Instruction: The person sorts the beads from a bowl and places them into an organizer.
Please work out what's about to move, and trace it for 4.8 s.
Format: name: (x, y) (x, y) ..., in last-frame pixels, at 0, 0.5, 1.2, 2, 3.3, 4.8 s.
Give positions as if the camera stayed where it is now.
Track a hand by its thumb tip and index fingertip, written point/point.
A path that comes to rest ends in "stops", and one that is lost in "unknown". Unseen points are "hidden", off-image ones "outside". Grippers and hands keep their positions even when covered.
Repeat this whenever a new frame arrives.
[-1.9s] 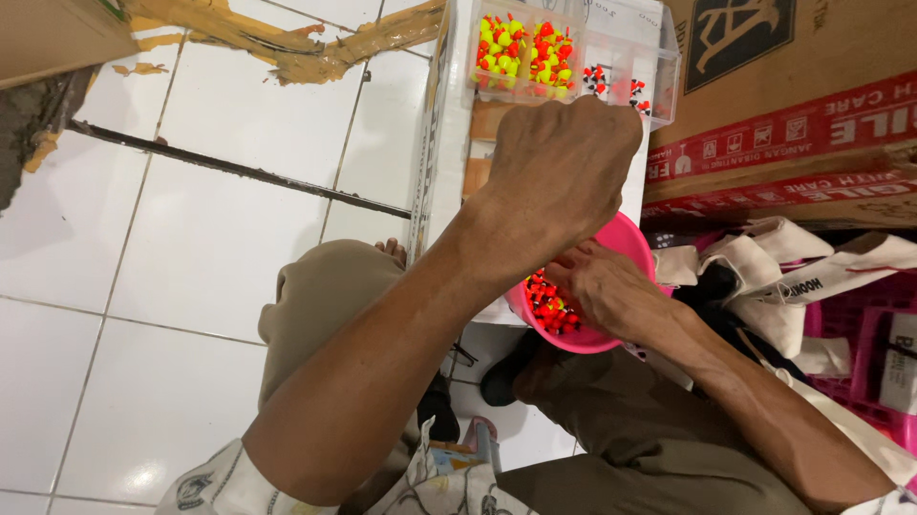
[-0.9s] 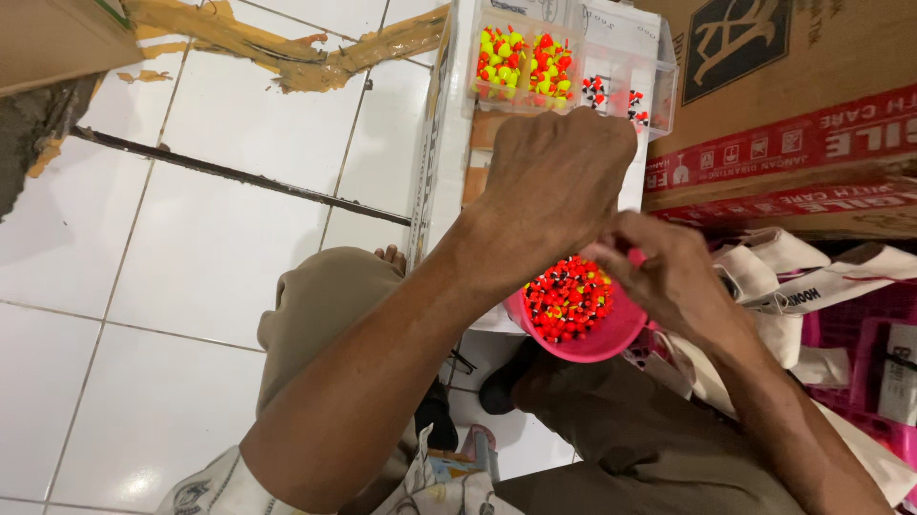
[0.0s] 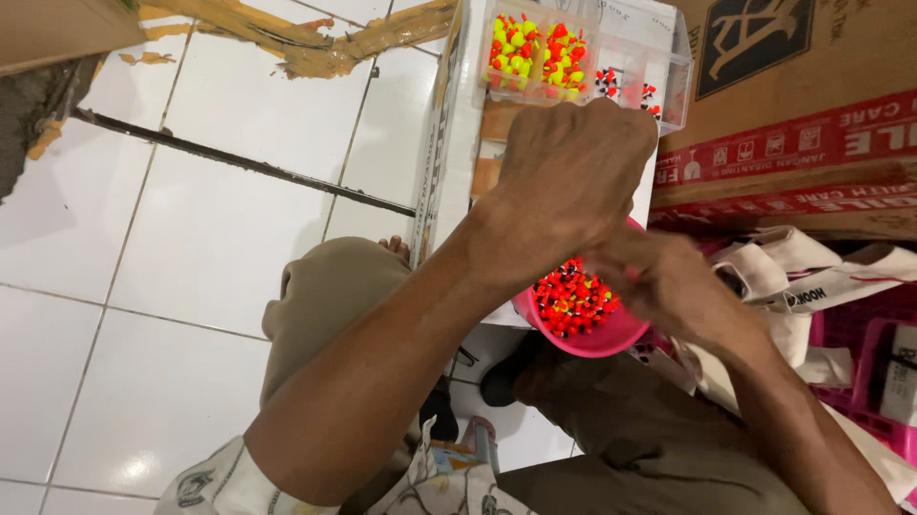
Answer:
left hand: (587, 154)/(607, 163) (589, 164)/(610, 171) (592, 153)/(602, 168) (634, 214)/(624, 205) (613, 177)/(614, 164) (632, 214)/(638, 208)
right hand: (596, 274)/(578, 249) (572, 297)/(567, 300) (571, 287)/(579, 284) (637, 215)/(634, 204) (606, 261)/(596, 251) (653, 216)/(664, 200)

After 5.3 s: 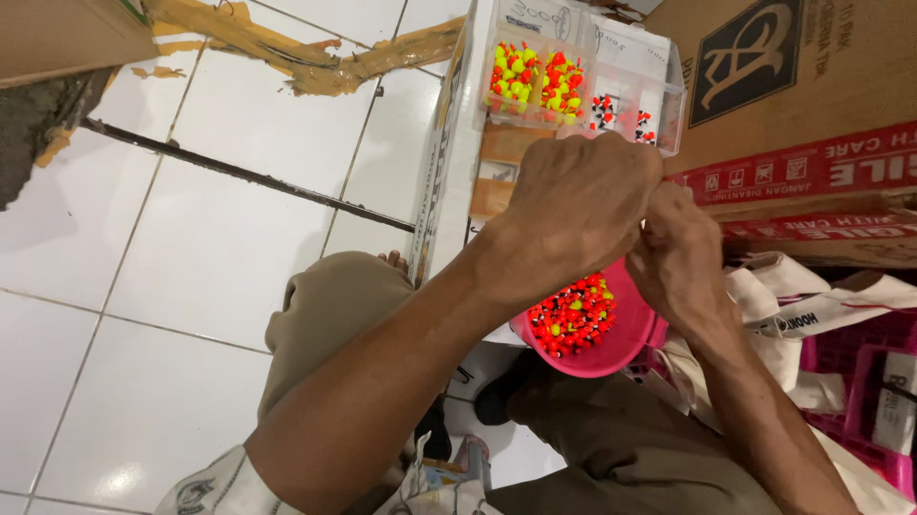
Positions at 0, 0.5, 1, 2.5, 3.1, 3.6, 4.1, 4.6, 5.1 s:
left hand: (603, 193)/(615, 201) (614, 183)/(613, 189) (591, 186)/(613, 194) (619, 242)/(621, 232) (603, 199)/(615, 198) (605, 200)/(610, 201) (596, 201)/(600, 205) stops
right hand: (627, 218)/(634, 228) (630, 226)/(619, 222) (579, 322)/(575, 329) (610, 257)/(618, 236) (626, 214)/(626, 205) (624, 214)/(626, 203) (593, 304)/(580, 292) (568, 284)/(579, 294) (566, 298)/(582, 299)

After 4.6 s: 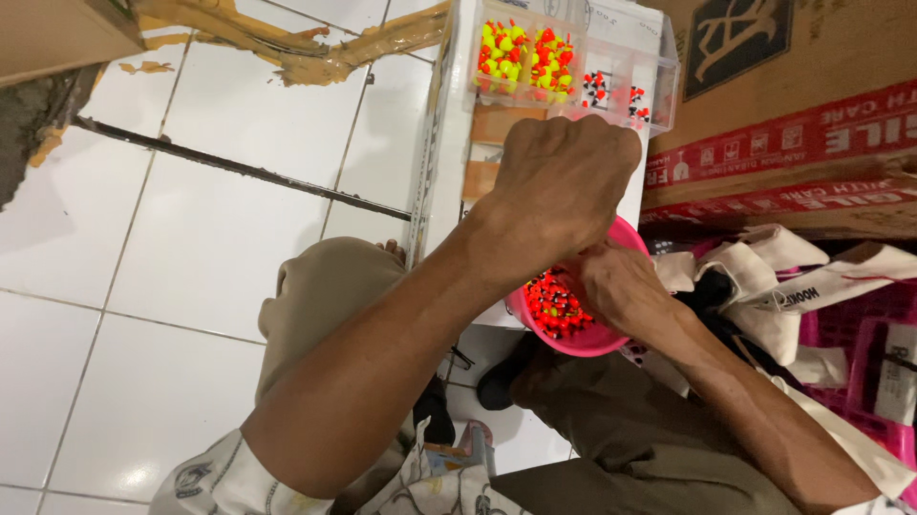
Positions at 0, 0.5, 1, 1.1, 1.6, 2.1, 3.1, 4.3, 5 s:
left hand: (588, 183)/(599, 183) (585, 181)/(594, 182) (587, 181)/(593, 180) (591, 182)/(597, 180) (607, 190)/(605, 177) (608, 210)/(609, 200) outside outside outside
right hand: (563, 265)/(575, 274) (564, 280)/(580, 281) (567, 266)/(574, 267) (570, 263)/(573, 261) (607, 211)/(619, 185) (608, 205)/(615, 184) (533, 57)/(537, 45) (519, 50)/(535, 48) (578, 275)/(560, 265)

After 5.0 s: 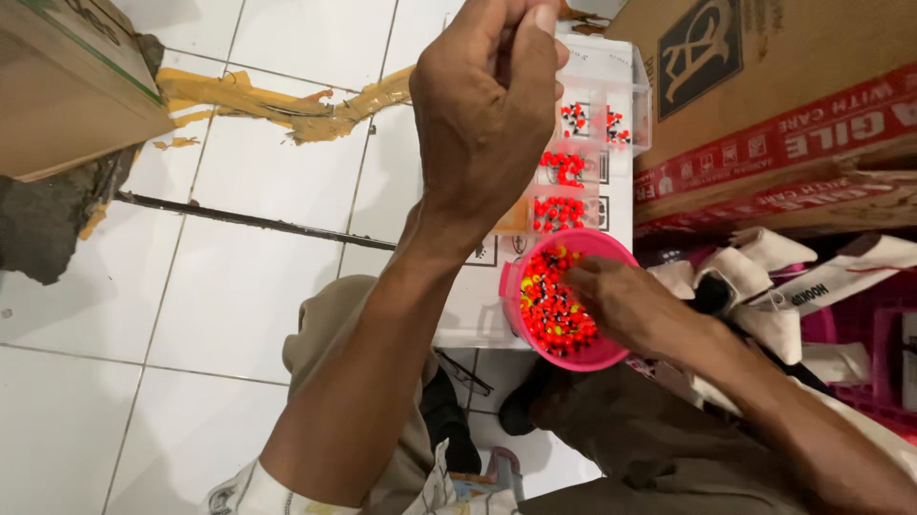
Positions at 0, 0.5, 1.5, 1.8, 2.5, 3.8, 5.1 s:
left hand: (537, 20)/(557, 33) (567, 31)/(579, 58) (561, 238)/(559, 244) (557, 230)/(560, 242) (571, 228)/(587, 240) (574, 179)/(561, 185) (578, 260)/(592, 256)
right hand: (573, 295)/(556, 287) (547, 287)/(546, 287) (574, 238)/(569, 221) (543, 129)/(542, 116) (500, 73)/(498, 90) (533, 301)/(538, 296) (584, 276)/(571, 272)

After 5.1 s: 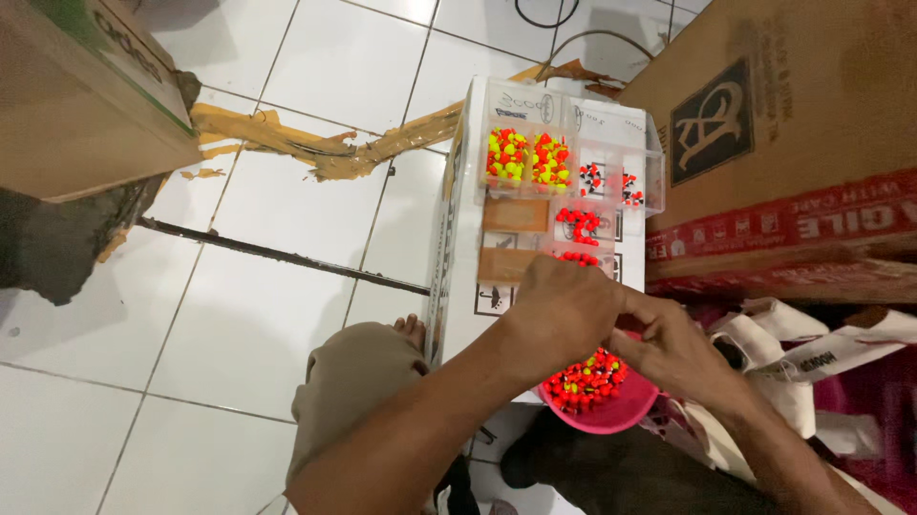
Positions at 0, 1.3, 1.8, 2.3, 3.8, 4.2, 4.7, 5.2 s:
red and yellow bead: hidden hidden hidden hidden (558, 189) (511, 149) hidden hidden
left hand: (597, 320)/(610, 315) (587, 318)/(588, 321) (569, 281)/(573, 287) (566, 282)/(576, 280) (594, 310)/(610, 306) (608, 292)/(619, 309) stops
right hand: (604, 336)/(591, 331) (569, 162)/(566, 164) (602, 310)/(591, 294) (544, 364)/(540, 366) (560, 197)/(568, 191) (515, 152)/(516, 152) (517, 147)/(513, 151) (515, 148)/(512, 142)

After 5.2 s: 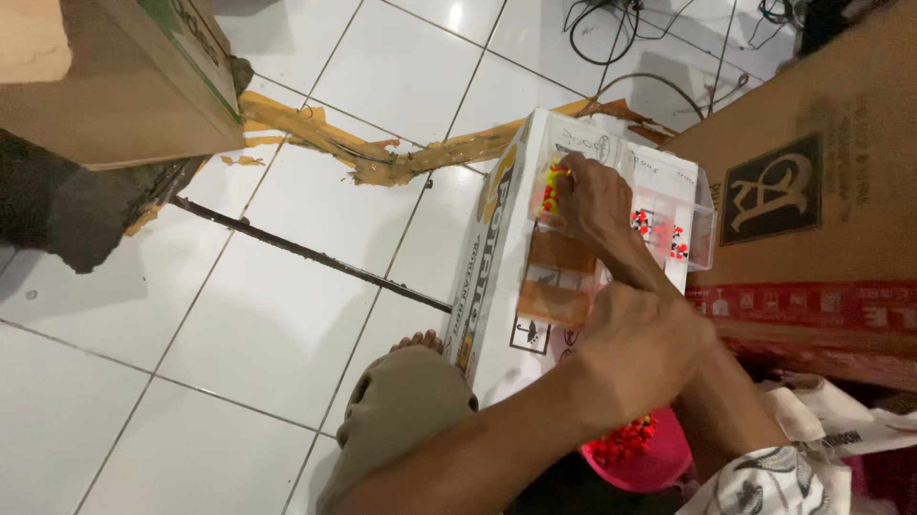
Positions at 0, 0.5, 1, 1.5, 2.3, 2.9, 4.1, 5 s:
left hand: (658, 345)/(673, 360) (654, 323)/(647, 325) (649, 311)/(651, 315) (628, 320)/(629, 326) (622, 335)/(623, 325) (661, 406)/(660, 383) (674, 356)/(682, 379) (650, 335)/(646, 349)
right hand: (570, 180)/(567, 173) (653, 346)/(652, 332) (612, 391)/(619, 394) (615, 388)/(626, 403) (603, 381)/(616, 403) (636, 389)/(635, 387) (575, 186)/(582, 185) (646, 263)/(640, 254)

